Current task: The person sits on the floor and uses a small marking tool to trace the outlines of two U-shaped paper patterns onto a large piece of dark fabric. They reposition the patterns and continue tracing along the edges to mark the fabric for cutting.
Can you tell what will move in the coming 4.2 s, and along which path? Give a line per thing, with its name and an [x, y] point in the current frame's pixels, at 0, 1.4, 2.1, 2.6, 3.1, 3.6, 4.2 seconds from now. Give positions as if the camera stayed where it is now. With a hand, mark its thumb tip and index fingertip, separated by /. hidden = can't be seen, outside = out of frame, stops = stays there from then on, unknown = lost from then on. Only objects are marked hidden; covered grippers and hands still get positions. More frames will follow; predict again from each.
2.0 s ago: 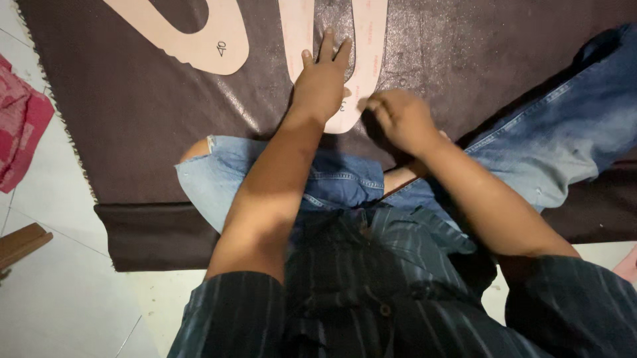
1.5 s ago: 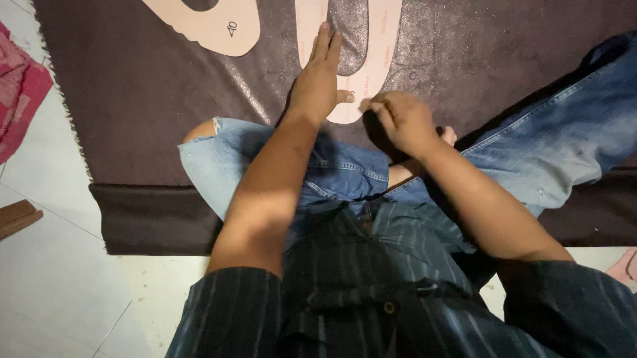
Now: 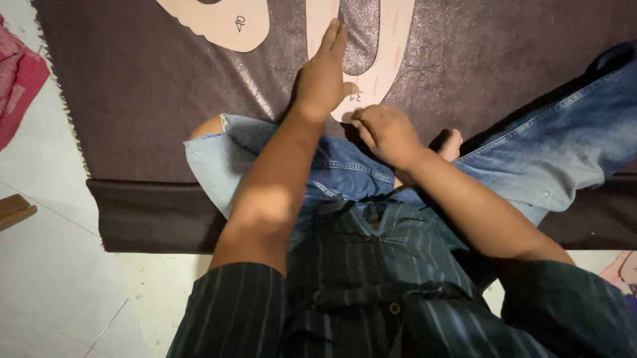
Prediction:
U-shaped paper pattern marked 39: [393, 40] [396, 17] [403, 22] [406, 25] [399, 19] [391, 29] [391, 31]
small gold marking tool: [352, 119] [377, 77] hidden hidden [348, 66] [389, 10] [415, 65]
left hand: [353, 91]/[343, 26] [370, 95]/[365, 87] [386, 112]/[367, 109] [383, 118]/[359, 114] [367, 114]/[351, 87] [361, 113]/[346, 89] [332, 69]/[327, 59]
right hand: [359, 126]/[357, 119] [358, 78]/[355, 71] [333, 100]/[331, 94] [338, 111]/[338, 105] [360, 69]/[359, 61] [390, 10]/[393, 7] [411, 66]/[401, 70]

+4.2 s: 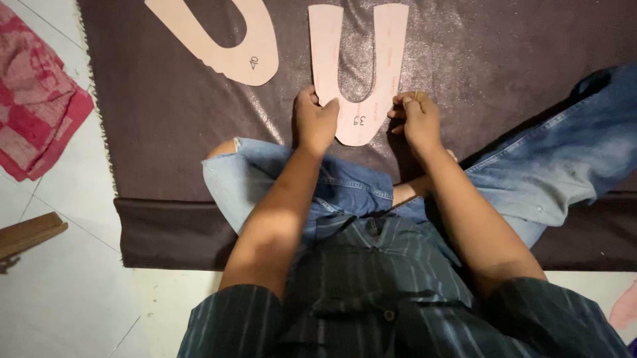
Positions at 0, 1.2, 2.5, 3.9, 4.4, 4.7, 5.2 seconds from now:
U-shaped paper pattern marked 39: [387, 68] [430, 112] [402, 41] [360, 38] stops
small gold marking tool: [411, 96] hidden [421, 63] [389, 67] [383, 79] stops
left hand: [335, 101]/[330, 93] [361, 163]/[343, 156] [264, 74]/[248, 66] [297, 82]/[283, 67] [298, 82]/[283, 66] [299, 81]/[283, 64] [297, 82]/[280, 60]
right hand: [407, 97]/[398, 100] [445, 100]/[439, 96] [405, 75]/[416, 56] [382, 78]/[384, 58] [376, 95]/[378, 70] stops

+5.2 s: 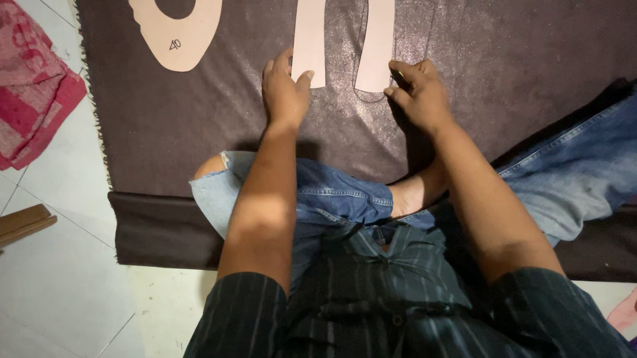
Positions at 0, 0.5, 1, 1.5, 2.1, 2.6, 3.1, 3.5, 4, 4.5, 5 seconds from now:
left hand: [309, 75]/[292, 50] [309, 74]/[291, 42] [309, 75]/[293, 45] [309, 75]/[293, 46] [309, 75]/[292, 45] [309, 75]/[291, 44] [309, 77]/[290, 46] [309, 71]/[295, 37] [320, 65]/[298, 28] stops
right hand: [389, 93]/[394, 66] [389, 91]/[393, 64] [390, 91]/[393, 64] [403, 88]/[399, 67] [384, 89]/[395, 66] [383, 90]/[394, 64] [383, 92]/[395, 62] [384, 92]/[395, 61] [388, 104]/[401, 71] stops

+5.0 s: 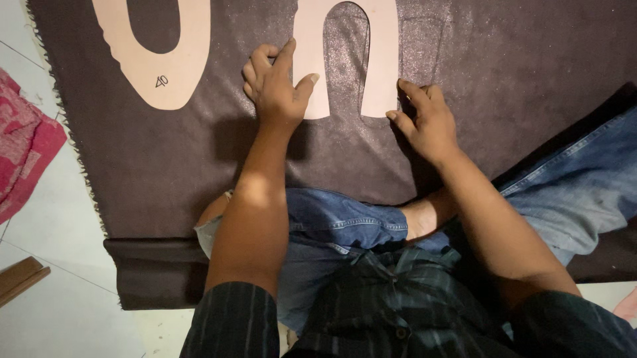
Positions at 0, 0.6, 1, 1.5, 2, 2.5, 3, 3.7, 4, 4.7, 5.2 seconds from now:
small gold marking tool: [405, 98] [418, 102] [410, 104] [411, 103] [413, 102] [407, 99] hidden hidden hidden hidden hidden
left hand: [315, 80]/[290, 43] [314, 80]/[291, 43] [314, 80]/[290, 44] [314, 80]/[292, 43] [314, 80]/[292, 42] [313, 79]/[293, 43] [310, 77]/[293, 43] [302, 73]/[293, 46] [303, 72]/[293, 47] [312, 78]/[308, 48] [366, 107]/[345, 57]
right hand: [391, 117]/[403, 83] [411, 111]/[407, 90] [399, 114]/[401, 91] [400, 114]/[402, 92] [405, 111]/[403, 90] [391, 117]/[401, 83] [391, 116]/[394, 82] [393, 114]/[396, 80] stops

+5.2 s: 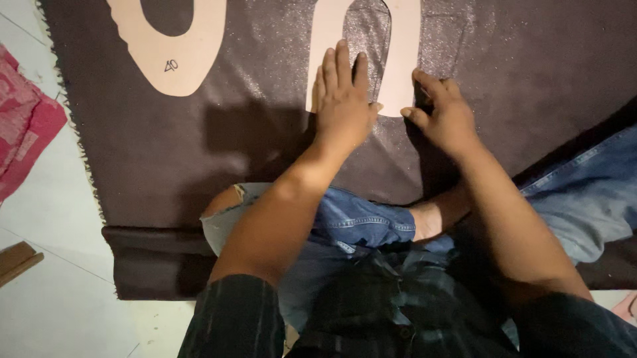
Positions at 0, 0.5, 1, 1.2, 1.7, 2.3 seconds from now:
U-shaped paper pattern marked 39: [404, 48] [411, 36] [413, 40] stops
small gold marking tool: hidden hidden [317, 103] [318, 64] [319, 104] hidden
left hand: [379, 104]/[360, 52] [374, 95]/[357, 55] [375, 94]/[364, 59] [382, 98]/[360, 61] [382, 93]/[362, 57] [386, 100]/[365, 76]
right hand: [407, 112]/[420, 73] [338, 72]/[336, 70] [320, 103]/[319, 98] [326, 78]/[326, 73] [321, 106]/[320, 101] [328, 84]/[329, 80]

